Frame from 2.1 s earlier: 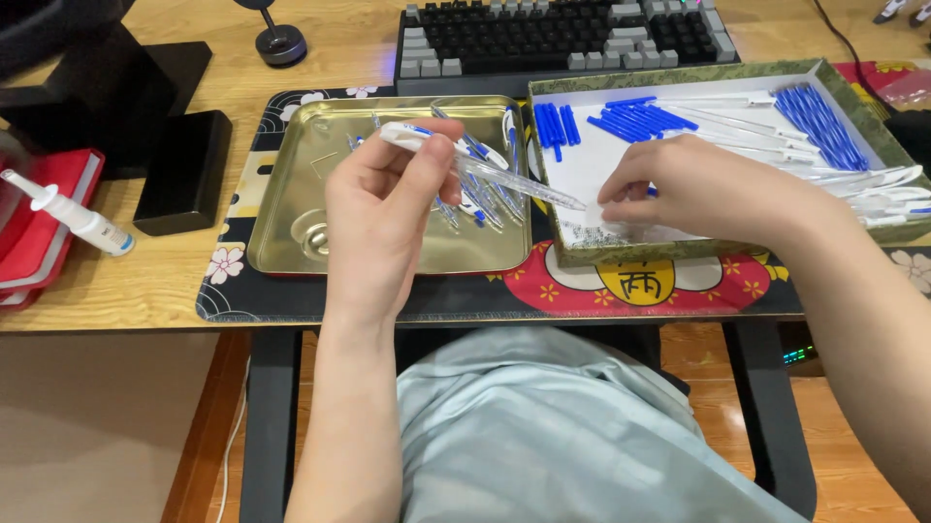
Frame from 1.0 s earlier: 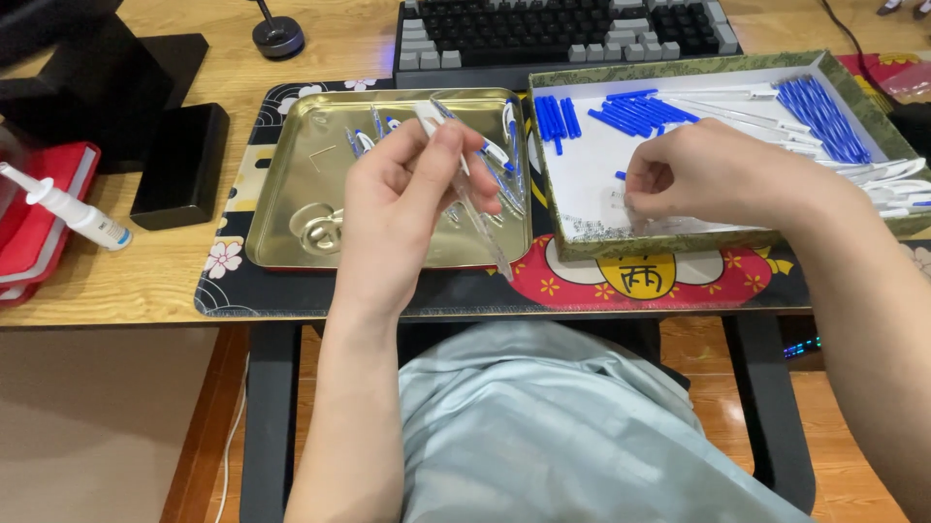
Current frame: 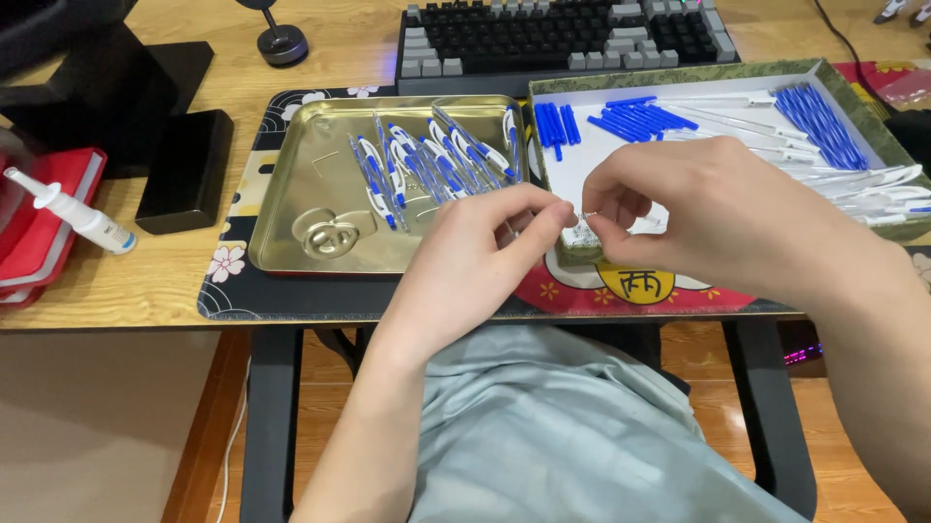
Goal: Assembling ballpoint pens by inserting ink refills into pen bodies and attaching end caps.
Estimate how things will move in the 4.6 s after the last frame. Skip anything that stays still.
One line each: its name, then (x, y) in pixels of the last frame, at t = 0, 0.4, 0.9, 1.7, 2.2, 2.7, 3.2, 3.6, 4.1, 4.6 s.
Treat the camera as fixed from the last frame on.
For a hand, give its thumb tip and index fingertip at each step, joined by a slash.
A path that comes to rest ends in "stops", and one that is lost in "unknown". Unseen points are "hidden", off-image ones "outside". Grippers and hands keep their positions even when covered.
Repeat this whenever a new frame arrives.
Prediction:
clear pen barrel with white clip: (512, 232) (518, 236) (526, 238) (524, 240) (518, 238) (523, 240) stops
left hand: (565, 213)/(571, 238) (576, 216)/(588, 235) (585, 226)/(591, 222) (584, 234)/(580, 227) (577, 231)/(570, 226) (582, 234)/(574, 229) (581, 235)/(576, 229) (580, 236)/(577, 233) (583, 240)/(580, 238) (573, 236)/(574, 239)
right hand: (606, 236)/(603, 226) (593, 217)/(587, 207) (594, 219)/(591, 213) (581, 235)/(616, 246) (607, 228)/(611, 243) (676, 227)/(670, 240) (694, 222)/(690, 235) (708, 223)/(711, 230) (692, 172)/(691, 182) (703, 117)/(704, 126)

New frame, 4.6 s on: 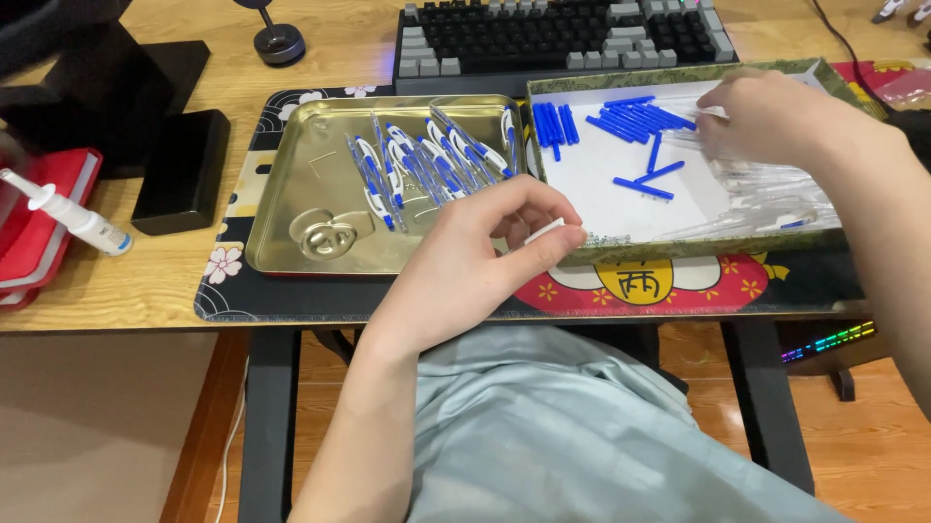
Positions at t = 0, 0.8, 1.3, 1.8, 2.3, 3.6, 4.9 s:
clear pen barrel with white clip: (524, 243) (526, 247) (524, 246) (526, 244) (496, 223) (512, 239) (507, 238)
thin blue ink refill: hidden hidden hidden (801, 87) (647, 167) (636, 198) (621, 205)
left hand: (573, 235)/(574, 238) (577, 239)/(577, 244) (574, 239)/(574, 245) (573, 238)/(575, 241) (551, 201)/(555, 216) (577, 229)/(584, 222) (575, 227)/(572, 227)
right hand: (703, 115)/(703, 124) (783, 95)/(797, 125) (796, 108)/(827, 102) (788, 91)/(831, 97) (657, 169)/(647, 167) (594, 214)/(579, 212) (597, 199)/(582, 202)

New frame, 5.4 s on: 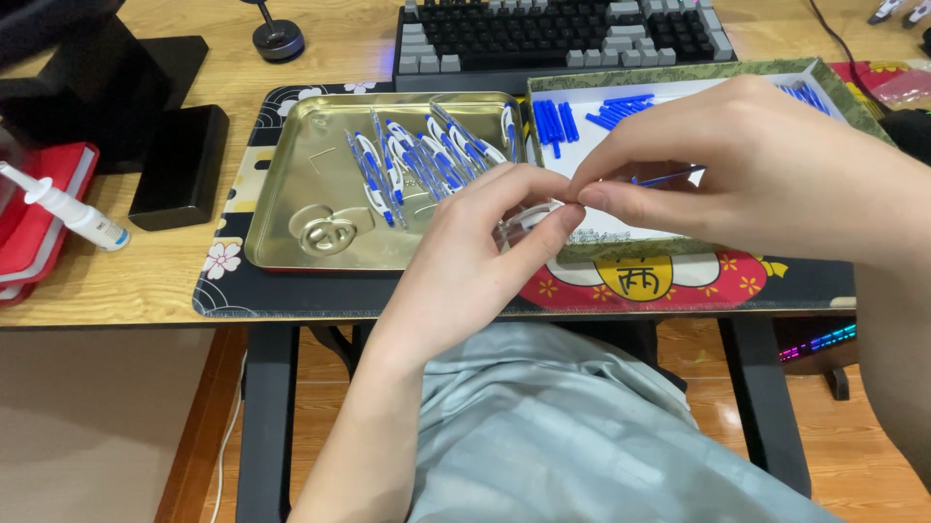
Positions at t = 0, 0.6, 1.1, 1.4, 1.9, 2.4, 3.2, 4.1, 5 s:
clear pen barrel with white clip: (512, 228) (511, 230) (504, 225) (499, 222) (498, 217) (495, 213) (477, 200) (481, 206) (490, 219)
thin blue ink refill: (628, 185) (614, 189) (619, 175) (611, 164) (588, 156) (583, 154) hidden hidden hidden
blue plastic pen plunger: hidden hidden hidden hidden hidden hidden hidden (659, 184) (625, 152)
left hand: (574, 210)/(587, 204) (576, 215)/(580, 207) (568, 203)/(577, 203) (560, 193)/(573, 192) (563, 195)/(561, 182) (551, 184)/(559, 172) (524, 167)/(541, 158) (531, 179)/(538, 162) (547, 194)/(551, 179)
right hand: (595, 208)/(578, 205) (600, 206)/(572, 198) (601, 193)/(559, 156) (604, 178)/(559, 124) (607, 151)/(573, 100) (606, 148)/(583, 114) (591, 162)/(592, 145) (646, 202)/(623, 209) (638, 170)/(612, 163)

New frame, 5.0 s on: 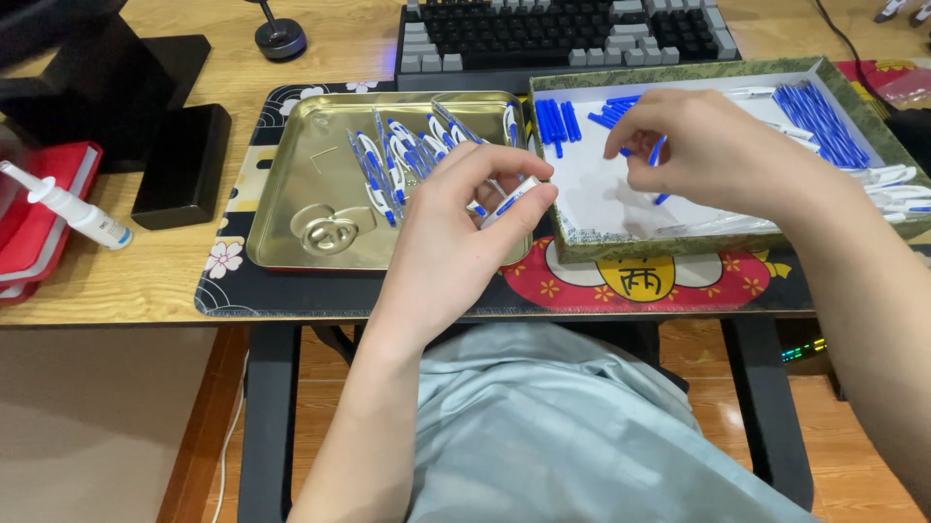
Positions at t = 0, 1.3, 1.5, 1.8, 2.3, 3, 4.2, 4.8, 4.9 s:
clear pen barrel with white clip: (490, 218) (497, 217) (496, 213) (494, 213) (495, 215) (494, 216) (508, 220) (498, 200) (492, 189)
blue plastic pen plunger: (627, 151) (586, 149) (585, 147) (587, 147) (585, 150) (586, 146) hidden (548, 151) (517, 142)
left hand: (547, 193)/(551, 178) (561, 189)/(564, 175) (557, 186)/(562, 174) (553, 184)/(565, 179) (559, 188)/(565, 184) (556, 185)/(563, 182) (552, 183)/(569, 191) (541, 170)/(554, 134) (504, 151)/(525, 128)
right hand: (639, 169)/(613, 162) (603, 146)/(598, 122) (604, 139)/(602, 118) (608, 136)/(597, 114) (603, 142)/(591, 121) (602, 148)/(597, 112) (584, 207)/(544, 184) (680, 144)/(652, 95) (682, 145)/(656, 98)

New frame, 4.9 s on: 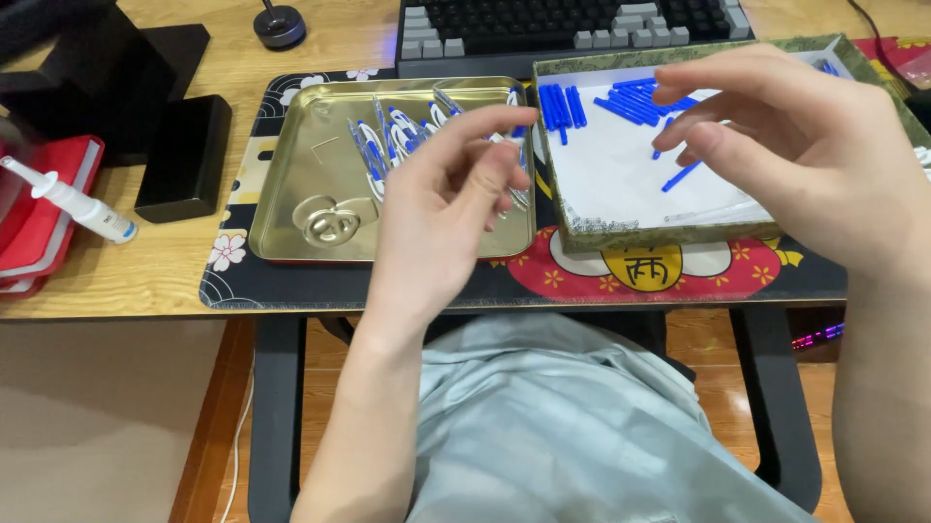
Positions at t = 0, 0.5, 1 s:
clear pen barrel with white clip: (492, 182) (276, 125) (327, 151)
blue plastic pen plunger: (518, 132) (273, 80) (330, 132)
left hand: (504, 142)/(526, 118) (275, 109)/(264, 82) (298, 168)/(305, 185)
right hand: (690, 134)/(663, 84) (715, 124)/(687, 85) (706, 143)/(678, 117)

